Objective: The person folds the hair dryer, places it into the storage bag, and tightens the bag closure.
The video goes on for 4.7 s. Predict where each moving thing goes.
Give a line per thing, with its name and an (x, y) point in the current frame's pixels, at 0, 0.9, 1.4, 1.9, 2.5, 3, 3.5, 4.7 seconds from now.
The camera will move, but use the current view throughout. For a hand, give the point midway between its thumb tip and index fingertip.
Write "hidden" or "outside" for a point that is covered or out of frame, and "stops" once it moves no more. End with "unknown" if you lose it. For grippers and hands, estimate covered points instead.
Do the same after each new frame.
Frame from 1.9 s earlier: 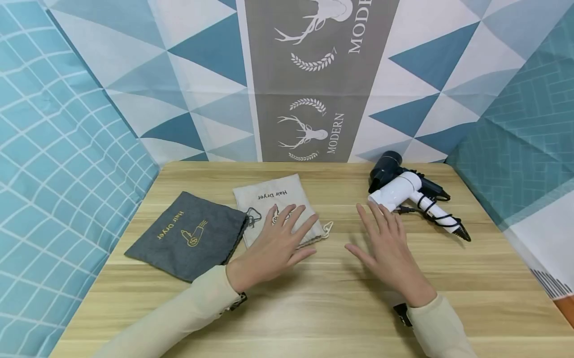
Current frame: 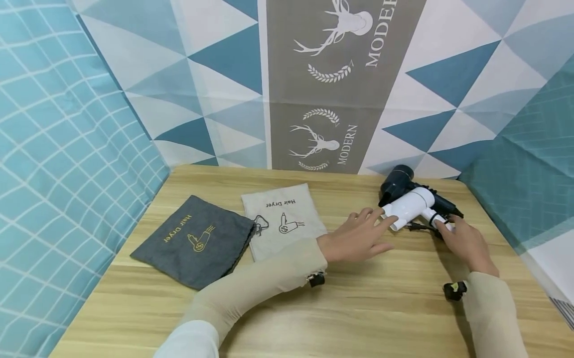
white folding hair dryer: (420, 207) (419, 210) (415, 211) (406, 210) (382, 210) (371, 211) (353, 215) (314, 249)
left hand: (395, 233) (397, 216) (391, 216) (388, 213) (378, 198) (366, 198) (347, 201) (314, 219)
right hand: (444, 221) (438, 237) (437, 230) (429, 227) (409, 223) (397, 225) (384, 230) (353, 271)

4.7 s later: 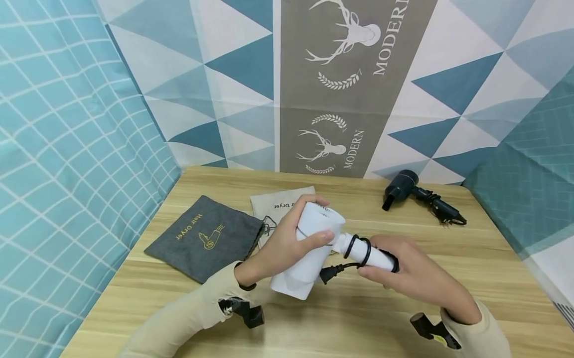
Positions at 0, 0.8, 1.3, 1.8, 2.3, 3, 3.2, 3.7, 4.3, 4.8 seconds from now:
white folding hair dryer: (325, 247) (301, 243) (277, 241) (286, 238) (285, 232) (290, 232) (290, 231) (286, 229) (280, 239) (281, 242)
left hand: (325, 218) (292, 214) (264, 216) (271, 215) (271, 208) (278, 209) (277, 206) (271, 196) (269, 198) (265, 208)
right hand: (360, 268) (330, 269) (309, 269) (318, 262) (314, 253) (319, 254) (319, 251) (317, 241) (312, 245) (310, 250)

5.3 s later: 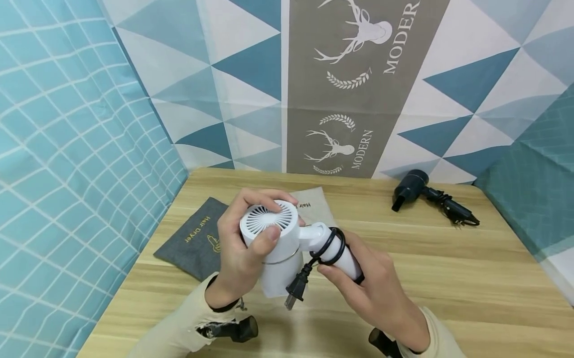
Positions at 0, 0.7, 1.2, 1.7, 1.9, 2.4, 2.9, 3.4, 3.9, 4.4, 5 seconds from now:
white folding hair dryer: (293, 250) (291, 249) (294, 253) (299, 253) (302, 251) (297, 247) (284, 235) (286, 232) (307, 238) (313, 243) (323, 253)
left hand: (274, 219) (269, 220) (271, 225) (276, 225) (280, 221) (274, 217) (259, 204) (251, 190) (280, 195) (288, 202) (295, 216)
right hand: (320, 254) (318, 254) (320, 256) (323, 255) (325, 255) (313, 251) (319, 234) (315, 259) (340, 274) (347, 272) (349, 265)

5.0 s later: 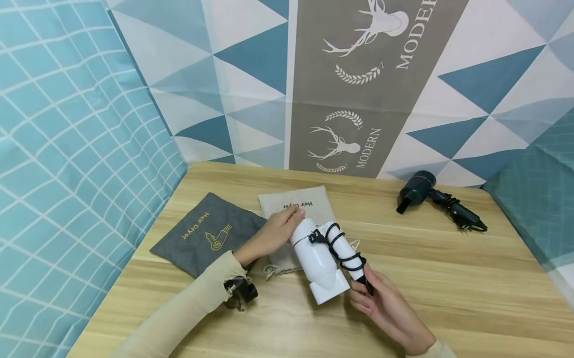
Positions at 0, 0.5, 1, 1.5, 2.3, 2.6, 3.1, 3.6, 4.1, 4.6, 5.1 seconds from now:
white folding hair dryer: (326, 258) (336, 247) (341, 246) (343, 247) (332, 258) (329, 260) (328, 262) (328, 259) (330, 260) (335, 261) (334, 258)
beige drawstring storage bag: (299, 221) (299, 221) (296, 224) (294, 215) (296, 212) (294, 212) (300, 215) (299, 214) (301, 215) (312, 220) (307, 218)
left hand: (297, 218) (291, 269) (292, 257) (294, 228) (300, 226) (298, 226) (307, 223) (308, 226) (317, 224) (319, 228) (315, 231)
right hand: (353, 271) (365, 264) (371, 264) (379, 265) (360, 275) (353, 278) (352, 282) (354, 287) (361, 285) (370, 278) (369, 276)

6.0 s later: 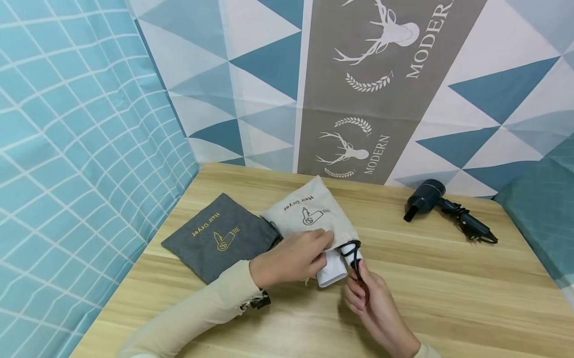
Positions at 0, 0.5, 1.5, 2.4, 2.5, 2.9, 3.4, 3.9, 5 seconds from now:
white folding hair dryer: (337, 257) (333, 259) (336, 255) (334, 249) (333, 248) (332, 245) (327, 246) hidden hidden
beige drawstring storage bag: (310, 220) (309, 222) (321, 226) (319, 233) (320, 237) (320, 232) (320, 233) (323, 232) (333, 227)
left hand: (321, 253) (326, 237) (327, 250) (344, 250) (347, 247) (343, 234) (341, 240) (345, 249) (325, 255)
right hand: (353, 273) (343, 279) (353, 261) (336, 267) (337, 265) (324, 250) (321, 250) (328, 251) (347, 261)

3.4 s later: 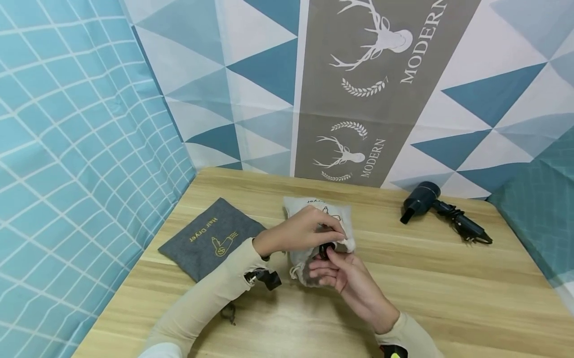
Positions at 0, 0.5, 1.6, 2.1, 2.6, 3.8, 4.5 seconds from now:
beige drawstring storage bag: (318, 236) (321, 235) (332, 230) (326, 232) (320, 237) (343, 234) (342, 230)
left hand: (339, 243) (344, 252) (324, 258) (313, 267) (280, 245) (317, 269) (272, 258)
right hand: (320, 253) (327, 254) (346, 263) (356, 256) (353, 266) (363, 269) (409, 270)

